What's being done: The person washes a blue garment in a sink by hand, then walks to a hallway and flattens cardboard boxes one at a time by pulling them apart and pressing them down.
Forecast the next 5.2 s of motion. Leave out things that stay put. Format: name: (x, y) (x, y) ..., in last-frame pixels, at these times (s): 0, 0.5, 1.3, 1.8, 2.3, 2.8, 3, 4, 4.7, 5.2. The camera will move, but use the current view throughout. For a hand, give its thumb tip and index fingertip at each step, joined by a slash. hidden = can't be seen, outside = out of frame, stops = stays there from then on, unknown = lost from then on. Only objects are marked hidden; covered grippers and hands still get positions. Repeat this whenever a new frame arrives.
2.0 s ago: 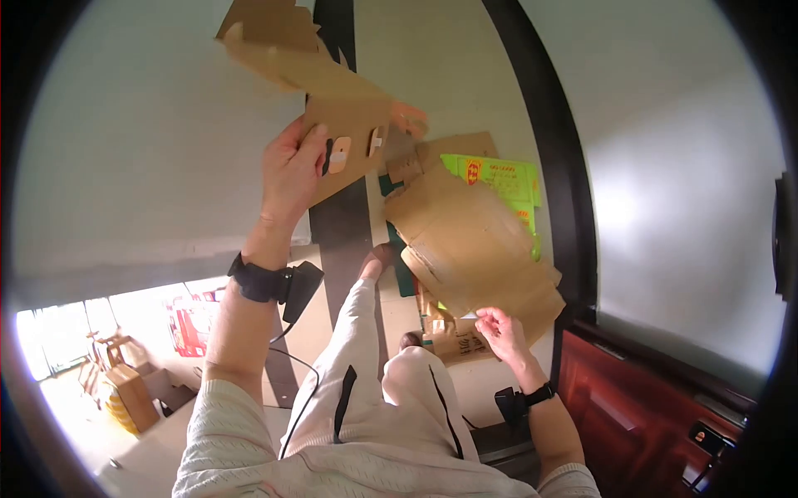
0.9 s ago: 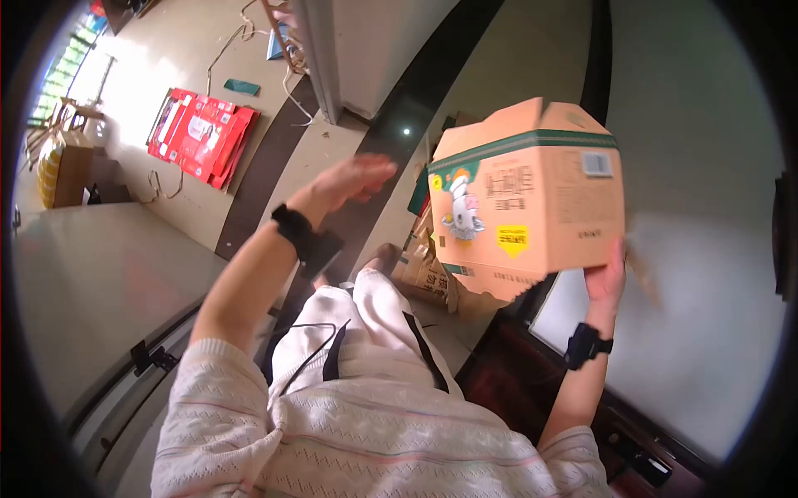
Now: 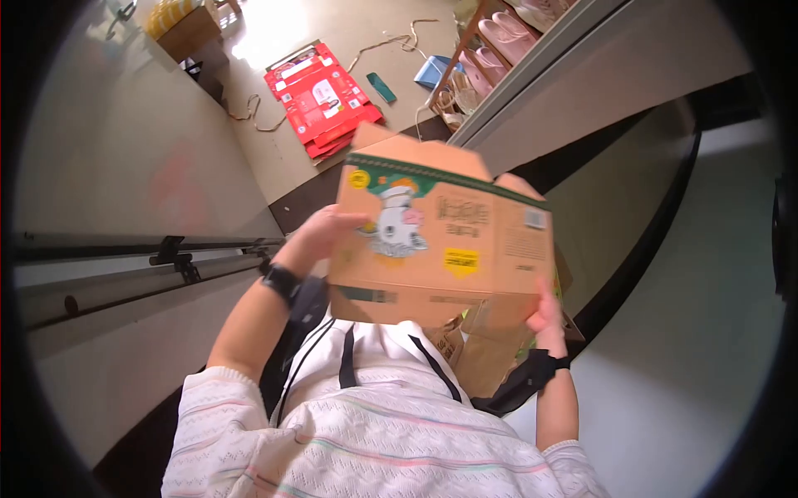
peach milk carton with cow print: (443, 234) (323, 115) outside (303, 48) (297, 35) (303, 66) (311, 78) (315, 94) (323, 108) (325, 95)
left hand: (365, 217)/(373, 215) (279, 157)/(286, 143) outside (272, 11)/(275, 12) (263, 11)/(268, 13) (275, 32)/(277, 34) (279, 43)/(278, 44) (307, 97)/(310, 88) (323, 107)/(317, 90) (314, 101)/(311, 93)
right hand: (542, 277)/(529, 274) (436, 204)/(434, 202) (399, 63)/(396, 63) (362, 64)/(358, 60) (323, 21)/(318, 18) (356, 67)/(357, 73) (358, 79)/(361, 84) (349, 86)/(356, 87) (356, 112)/(356, 109) (379, 111)/(379, 112)

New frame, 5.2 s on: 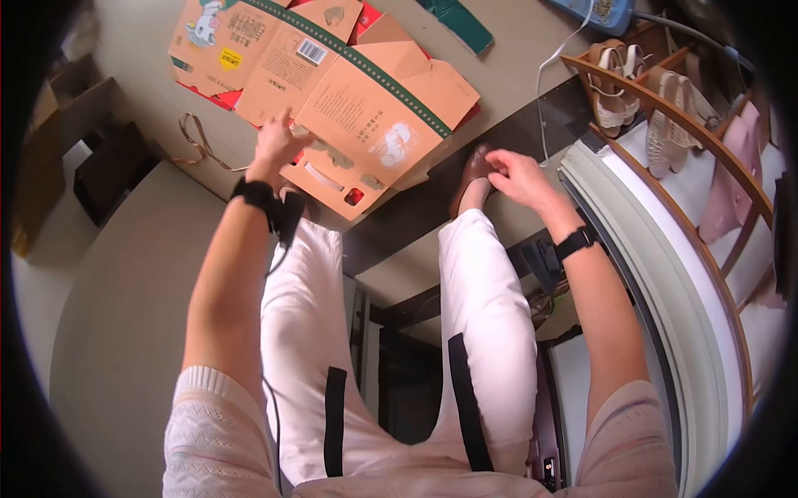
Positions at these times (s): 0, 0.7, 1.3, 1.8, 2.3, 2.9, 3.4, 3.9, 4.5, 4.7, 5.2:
peach milk carton with cow print: (322, 90) (369, 147) (369, 163) (375, 160) (382, 147) (318, 69) stops
left hand: (307, 139)/(287, 107) (365, 204)/(374, 209) (346, 211)/(353, 210) (347, 207)/(354, 207) (354, 200)/(360, 201) (344, 211)/(354, 214) (311, 290)/(310, 271) (412, 351)/(413, 333) (579, 333)/(576, 328) (582, 325)/(578, 320) (578, 280)/(572, 279)
right hand: (494, 175)/(490, 158) (450, 198)/(447, 192) (410, 170)/(418, 169) (407, 159)/(405, 157) (407, 147)/(409, 146) (453, 180)/(456, 183) (568, 335)/(565, 327) (557, 394)/(554, 390) (529, 387)/(528, 382) (511, 387)/(514, 381) (511, 383)/(513, 377)

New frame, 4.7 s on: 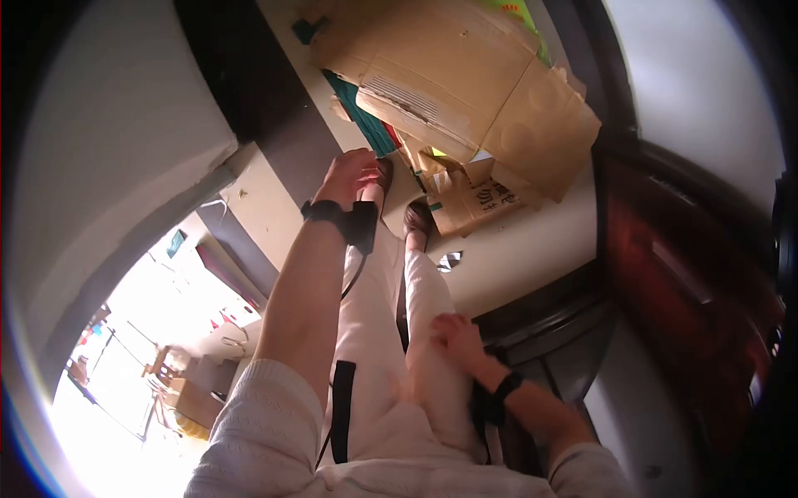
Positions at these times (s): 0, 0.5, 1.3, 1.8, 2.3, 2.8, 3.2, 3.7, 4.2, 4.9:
red and green Nongfu Spring box: (455, 81) (453, 106) (290, 171) (281, 327) (183, 402) (168, 405) (170, 383) (169, 373) (190, 320) (193, 310)
left hand: (372, 151)/(374, 153) (397, 106)/(397, 115) (315, 244)/(330, 226) (274, 391)/(272, 369) (248, 398)/(255, 382) (217, 397)/(228, 387) (219, 384)/(220, 377) (212, 386)/(214, 382) (216, 331)/(221, 329) (220, 328)/(224, 326)
right hand: (436, 341)/(436, 327) (426, 335)/(427, 323) (501, 229)/(486, 200) (343, 393)/(347, 372) (164, 418)/(165, 412) (142, 402)/(144, 400) (136, 387)/(139, 382) (134, 361)/(136, 355) (156, 301)/(155, 287) (164, 296)/(165, 287)

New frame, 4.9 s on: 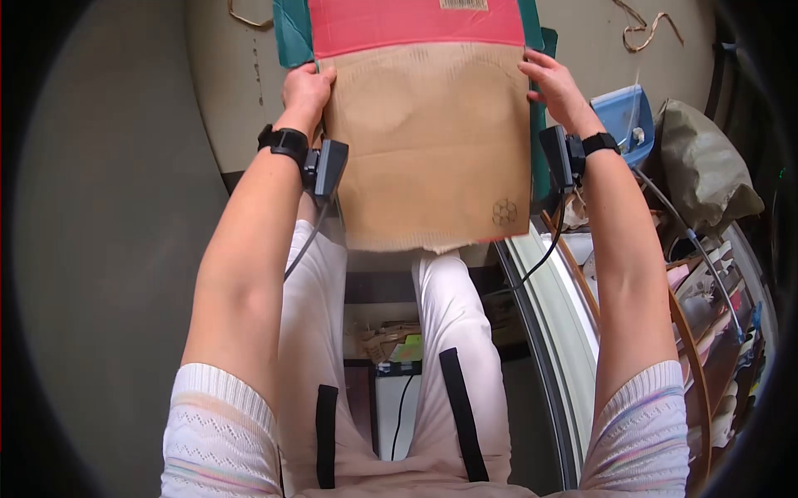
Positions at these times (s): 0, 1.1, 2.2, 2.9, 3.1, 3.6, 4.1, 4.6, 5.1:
red and green Nongfu Spring box: (424, 75) (464, 6) (422, 1) outside outside outside outside outside outside
left hand: (331, 71)/(326, 68) (281, 108)/(273, 94) outside unknown
right hand: (520, 64)/(522, 51) (508, 195)/(507, 176) (520, 87)/(519, 79) unknown

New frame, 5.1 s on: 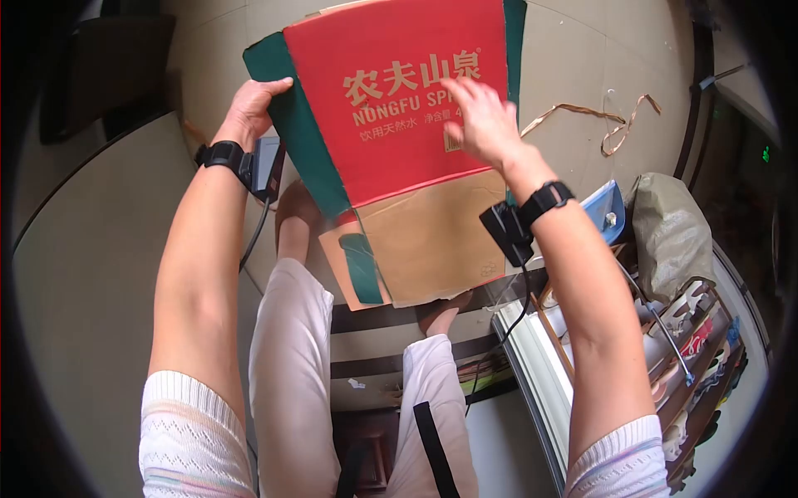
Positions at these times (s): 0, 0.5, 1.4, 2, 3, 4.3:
red and green Nongfu Spring box: (405, 143) (406, 171) (402, 177) (408, 181) (419, 147) (419, 147)
left hand: (291, 77)/(296, 76) (293, 71)/(266, 43) (353, 139)/(385, 92) (356, 138)/(388, 91) (473, 406)/(472, 384) (450, 427)/(451, 417)
right hand: (454, 125)/(449, 83) (448, 199)/(448, 160) (511, 227)/(514, 217) (547, 232)/(561, 227) (503, 411)/(504, 404) (435, 444)/(433, 440)

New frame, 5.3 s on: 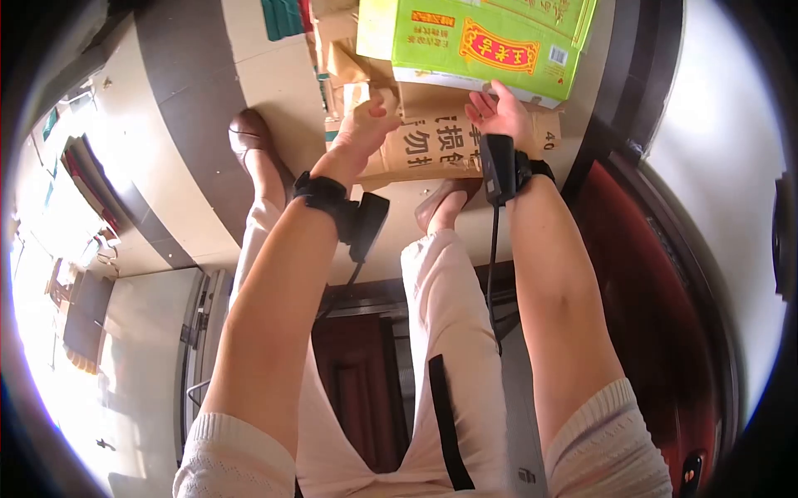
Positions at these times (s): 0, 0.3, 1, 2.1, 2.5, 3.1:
lime green drink carton: (480, 37) (490, 36) (524, 5) hidden hidden hidden
plain brown cardboard sheet: (434, 102) (445, 90) (474, 96) (468, 440) outside outside
left hand: (402, 117)/(388, 102) (430, 98)/(417, 88) (448, 134)/(444, 118) outside/(523, 495) unknown
right hand: (494, 78)/(491, 85) (506, 64)/(502, 75) (554, 41)/(541, 52) (634, 332)/(626, 328) (711, 410)/(732, 382) unknown

